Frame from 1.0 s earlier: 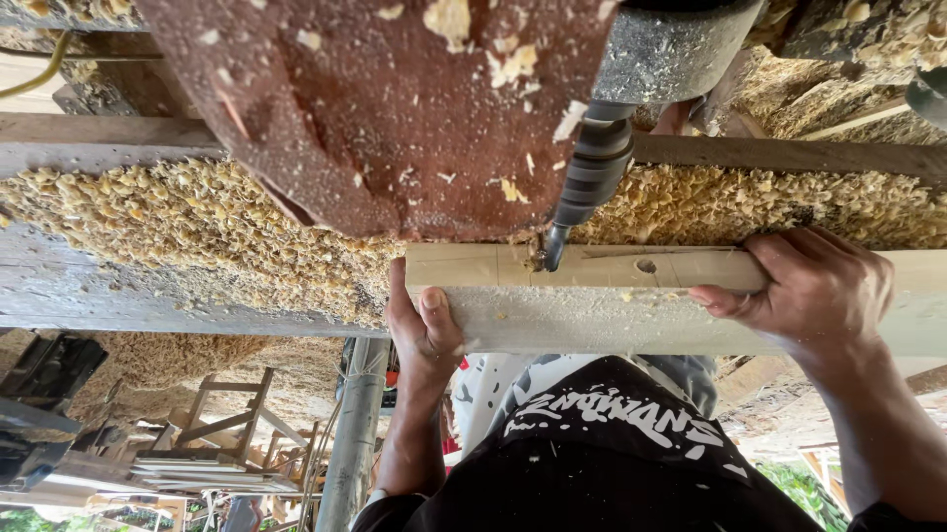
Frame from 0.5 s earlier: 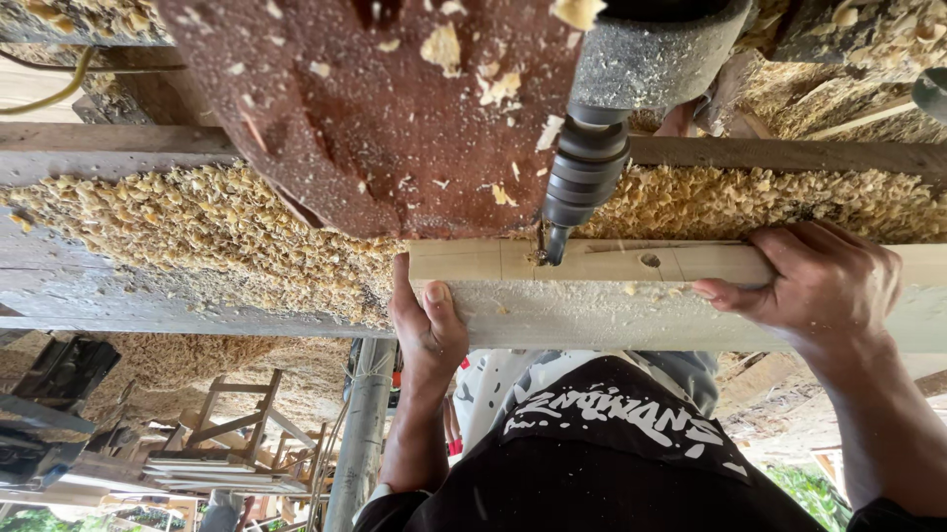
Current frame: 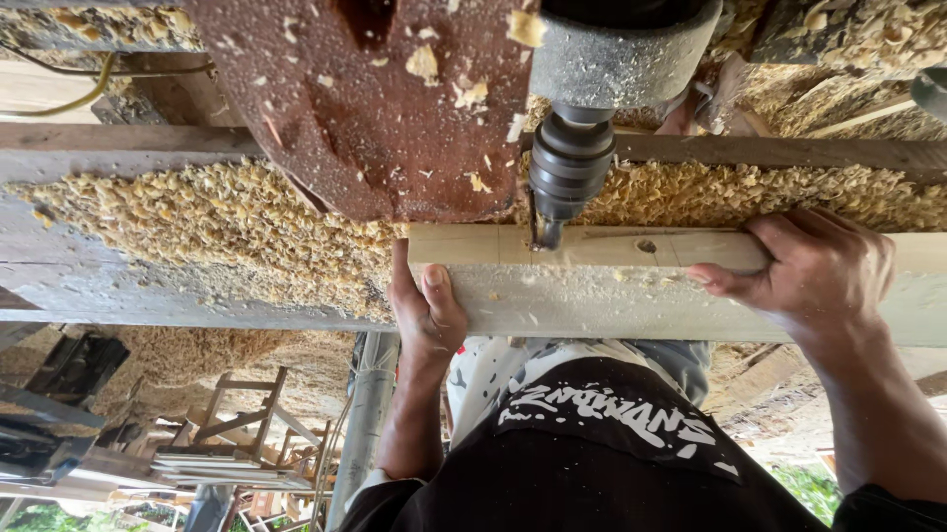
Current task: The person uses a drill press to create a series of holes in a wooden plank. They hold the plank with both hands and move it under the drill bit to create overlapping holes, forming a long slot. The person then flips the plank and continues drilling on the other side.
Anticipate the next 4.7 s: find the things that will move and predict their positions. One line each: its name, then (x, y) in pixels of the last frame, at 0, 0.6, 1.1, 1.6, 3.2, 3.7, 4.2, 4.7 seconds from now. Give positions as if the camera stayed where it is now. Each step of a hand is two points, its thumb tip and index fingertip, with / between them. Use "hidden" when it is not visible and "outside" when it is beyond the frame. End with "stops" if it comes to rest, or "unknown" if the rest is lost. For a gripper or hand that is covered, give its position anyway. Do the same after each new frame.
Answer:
pale wooden plank: (681, 285) (685, 285) (680, 277) (658, 310) (581, 307) (641, 302) (647, 302) (650, 295)
left hand: (430, 266)/(434, 241) (434, 258)/(442, 237) (432, 251)/(435, 224) (426, 294)/(418, 256) (470, 256)/(464, 234) (401, 288)/(421, 285) (409, 299)/(432, 286) (414, 287)/(435, 279)
right hand: (704, 281)/(761, 236) (730, 274)/(774, 232) (736, 234)/(779, 218) (681, 289)/(735, 257) unknown

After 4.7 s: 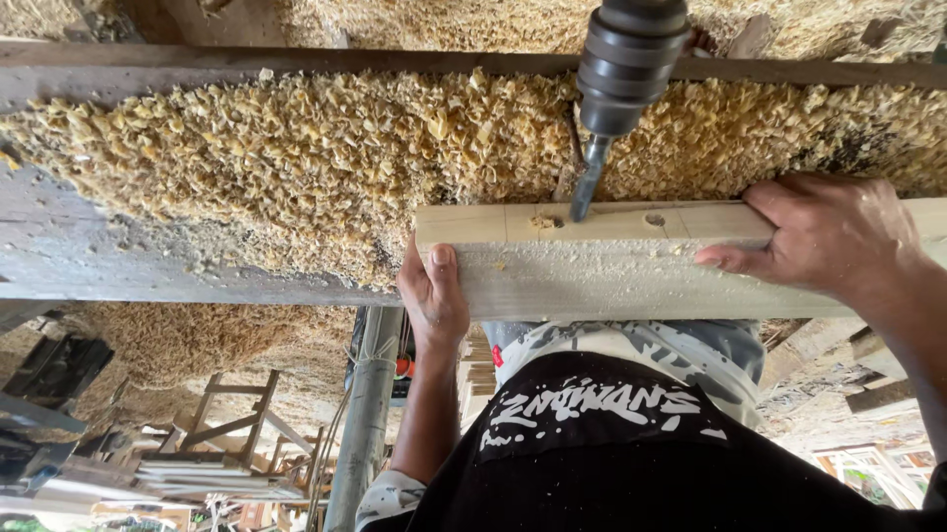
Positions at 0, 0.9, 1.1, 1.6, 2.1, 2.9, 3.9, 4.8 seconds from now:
pale wooden plank: (688, 263) (712, 269) (716, 262) (724, 256) (729, 257) (748, 245) (701, 261) (705, 273)
left hand: (436, 251)/(454, 249) (450, 245)/(465, 253) (454, 241)/(467, 250) (454, 233)/(465, 254) (469, 233)/(474, 239) (471, 215)/(477, 228) (441, 239)/(461, 241) (431, 278)/(447, 291)
right hand: (716, 268)/(759, 220) (738, 279)/(786, 242) (740, 279)/(788, 233) (748, 269)/(815, 236) (764, 266)/(816, 235) (773, 250)/(826, 215) (721, 249)/(769, 204) (717, 290)/(785, 251)

